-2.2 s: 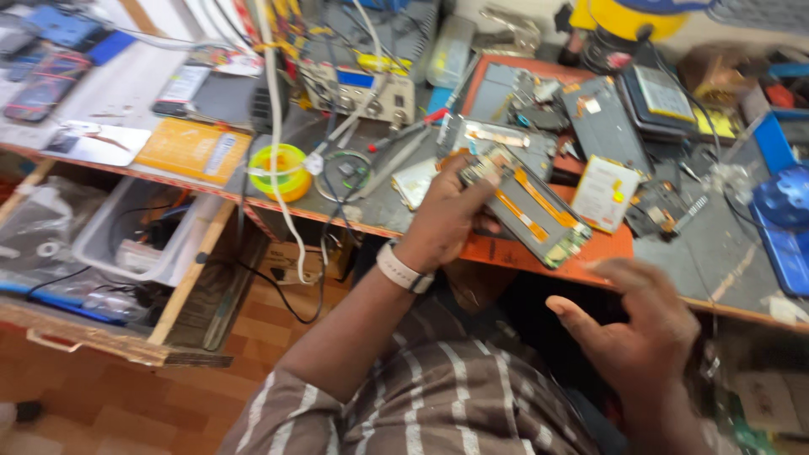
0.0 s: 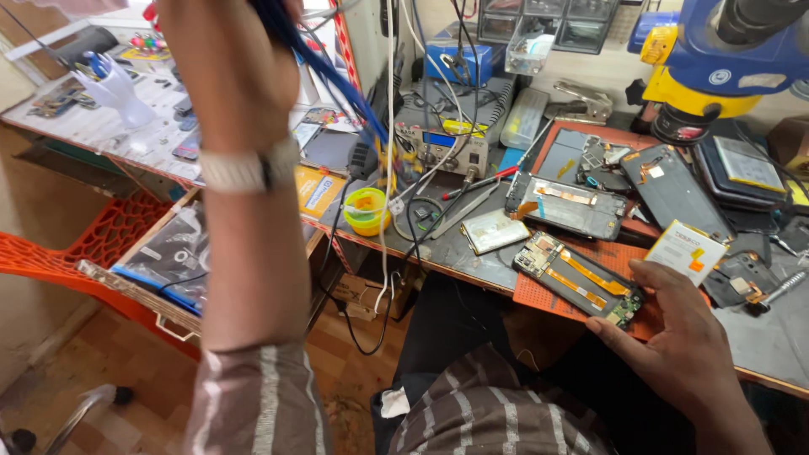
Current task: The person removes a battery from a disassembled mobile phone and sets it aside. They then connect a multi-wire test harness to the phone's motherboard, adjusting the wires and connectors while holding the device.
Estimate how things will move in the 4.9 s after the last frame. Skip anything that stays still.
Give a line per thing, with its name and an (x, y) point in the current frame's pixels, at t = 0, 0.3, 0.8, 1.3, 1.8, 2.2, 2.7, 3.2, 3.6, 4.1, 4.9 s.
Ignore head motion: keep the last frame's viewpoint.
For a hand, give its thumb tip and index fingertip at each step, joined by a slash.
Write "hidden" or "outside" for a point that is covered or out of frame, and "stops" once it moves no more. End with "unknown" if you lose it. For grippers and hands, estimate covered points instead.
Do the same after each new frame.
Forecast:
yellow-edged phone battery: (684, 254) (684, 254) (684, 254) (684, 254) (684, 254) (684, 254) (682, 257) (725, 255) (625, 310) (557, 327) (564, 328)
blue multi-wire test harness with yellow tips: hidden (401, 125) (402, 135) (452, 256) (489, 224) (480, 212) (443, 184) (448, 184) (443, 186) (451, 193) (461, 198)
right hand: (595, 326)/(641, 267) (599, 329)/(646, 271) (609, 326)/(650, 272) (604, 332)/(647, 272) (594, 371)/(600, 311) (587, 332)/(587, 296) (641, 278)/(724, 261) (695, 273)/(766, 237) (637, 303)/(613, 283) (573, 330)/(546, 311) (581, 329)/(558, 310)

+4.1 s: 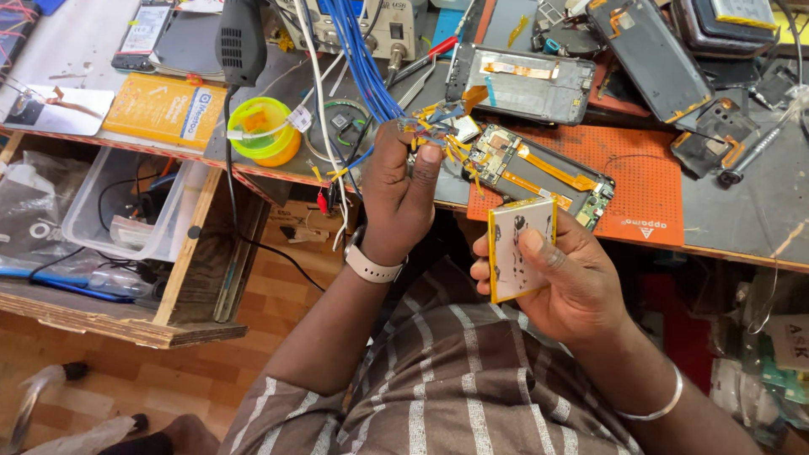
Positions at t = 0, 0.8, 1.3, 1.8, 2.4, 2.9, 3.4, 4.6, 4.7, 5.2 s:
yellow-edged phone battery: (522, 249) (533, 246) (498, 261) (466, 264) (468, 259) (516, 236) (561, 214) hidden hidden (680, 146)
blue multi-wire test harness with yellow tips: (373, 88) (387, 93) (405, 89) (408, 94) (408, 94) (408, 94) (406, 93) (328, 113) (322, 104) (336, 107)
left hand: (434, 147)/(440, 135) (435, 158)/(441, 149) (383, 159)/(413, 167) (381, 146)/(415, 166) (384, 154)/(416, 162) (384, 156)/(416, 162) (386, 157)/(417, 164) (462, 232)/(406, 185) (474, 254)/(416, 188) (529, 191)/(472, 132)
right hand: (536, 236)/(505, 217) (543, 233)/(516, 214) (508, 251)/(478, 239) (474, 255)/(449, 248) (474, 251)/(449, 243) unknown

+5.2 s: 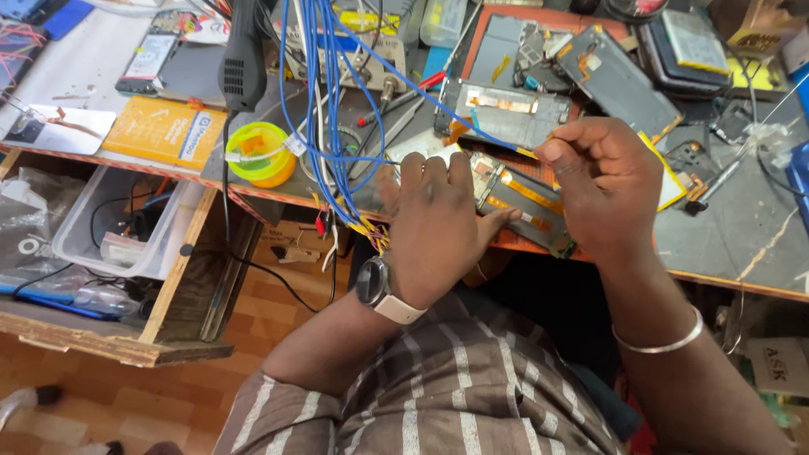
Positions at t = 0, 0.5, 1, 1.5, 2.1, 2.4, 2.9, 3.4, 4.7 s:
opened phone with orange flex cables: (528, 205) (517, 201) (490, 183) (486, 183) (490, 192) (491, 197) (510, 202) (510, 190) (475, 177)
blue multi-wire test harness with yellow tips: (331, 133) (324, 119) (323, 126) (330, 136) (338, 134) (339, 133) (356, 111) (370, 81) (338, 131)
left hand: (514, 214)/(459, 159) (498, 181)/(468, 165) (462, 168)/(449, 153) (471, 175)/(453, 158) (477, 186)/(456, 163) (478, 191)/(457, 164) (481, 191)/(461, 166) (479, 172)/(462, 159) (466, 171)/(446, 157)
right hand: (549, 147)/(558, 137) (539, 154)/(545, 145) (513, 187)/(513, 181) (502, 174)/(508, 166) (510, 182)/(518, 175) (510, 183)/(526, 156) (511, 174)/(517, 176) (512, 154)/(516, 151) (499, 175)/(507, 166)

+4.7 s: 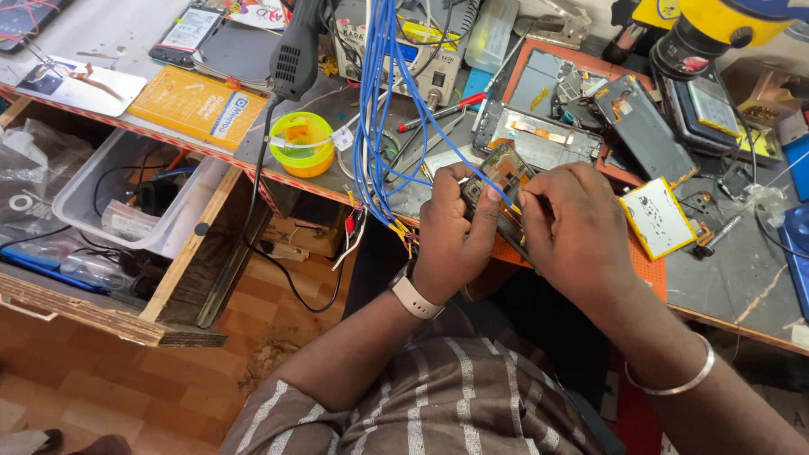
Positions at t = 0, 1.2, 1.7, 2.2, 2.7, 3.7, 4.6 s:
opened phone with orange flex cables: (506, 196) (508, 193) (516, 201) (519, 207) (501, 206) (501, 203) (508, 195)
blue multi-wire test harness with yellow tips: (375, 133) (380, 136) (396, 94) (395, 92) (367, 118) (369, 133) (372, 130)
left hand: (496, 190)/(476, 173) (499, 194)/(480, 171) (500, 187)/(480, 172) (498, 185)/(479, 172) (480, 194)/(467, 174) (482, 191)/(469, 173) (488, 188)/(473, 171)
right hand: (525, 197)/(534, 190) (524, 199)/(517, 179) (531, 205)/(518, 179) (538, 208)/(517, 173) (525, 226)/(517, 181) (498, 264)/(507, 182) (509, 256)/(520, 181)

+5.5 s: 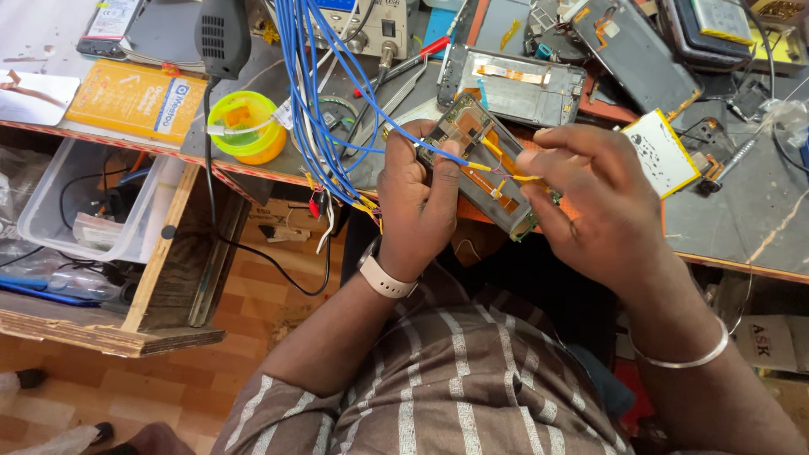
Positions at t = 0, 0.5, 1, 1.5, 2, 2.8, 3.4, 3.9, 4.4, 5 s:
blue multi-wire test harness with yellow tips: (311, 114) (306, 104) (307, 108) (314, 113) (314, 128) (314, 111) (314, 108) (322, 97) (334, 104) (326, 98)
left hand: (451, 150)/(439, 133) (452, 149)/(438, 132) (454, 149)/(437, 133) (456, 150)/(438, 135) (458, 149)/(443, 133) (457, 152)/(444, 139) (456, 147)/(445, 132) (469, 141)/(457, 125) stops
right hand: (531, 188)/(538, 162) (519, 194)/(550, 138) (508, 205)/(522, 188) (489, 229)/(509, 221) (497, 239)/(539, 189) (557, 214)/(602, 164) (524, 161)/(533, 146) (573, 149)/(589, 144) (525, 152)/(530, 139) (523, 124)/(516, 123)

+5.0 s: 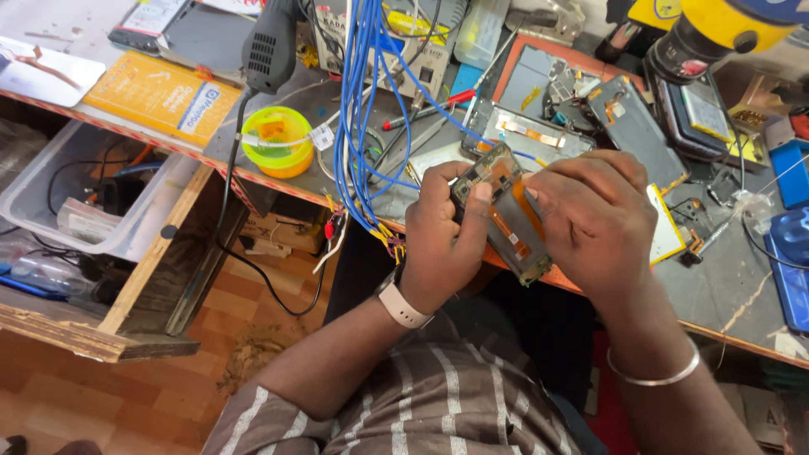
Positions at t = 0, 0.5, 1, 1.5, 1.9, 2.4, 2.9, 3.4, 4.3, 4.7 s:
opened phone with orange flex cables: (508, 212) (501, 202) (497, 197) (495, 198) (497, 200) (498, 200) (500, 200) (500, 201) (520, 219) (516, 220)
blue multi-wire test harness with yellow tips: (358, 126) (358, 139) stops
left hand: (485, 188)/(471, 172) (490, 188)/(467, 170) (497, 197)/(468, 173) (497, 209)/(472, 178) (497, 211)/(473, 180) (499, 213)/(474, 178) (503, 215)/(475, 179) (499, 218)/(479, 178) (516, 243)/(478, 182) (507, 245)/(473, 187)
right hand: (538, 179)/(532, 178) (519, 192)/(520, 182) (517, 194)/(516, 180) (513, 202)/(509, 188) (519, 204)/(514, 185) (521, 202)/(518, 187) (523, 200)/(521, 184) (523, 203)/(520, 184) (535, 205)/(525, 191) (532, 206)/(523, 194)

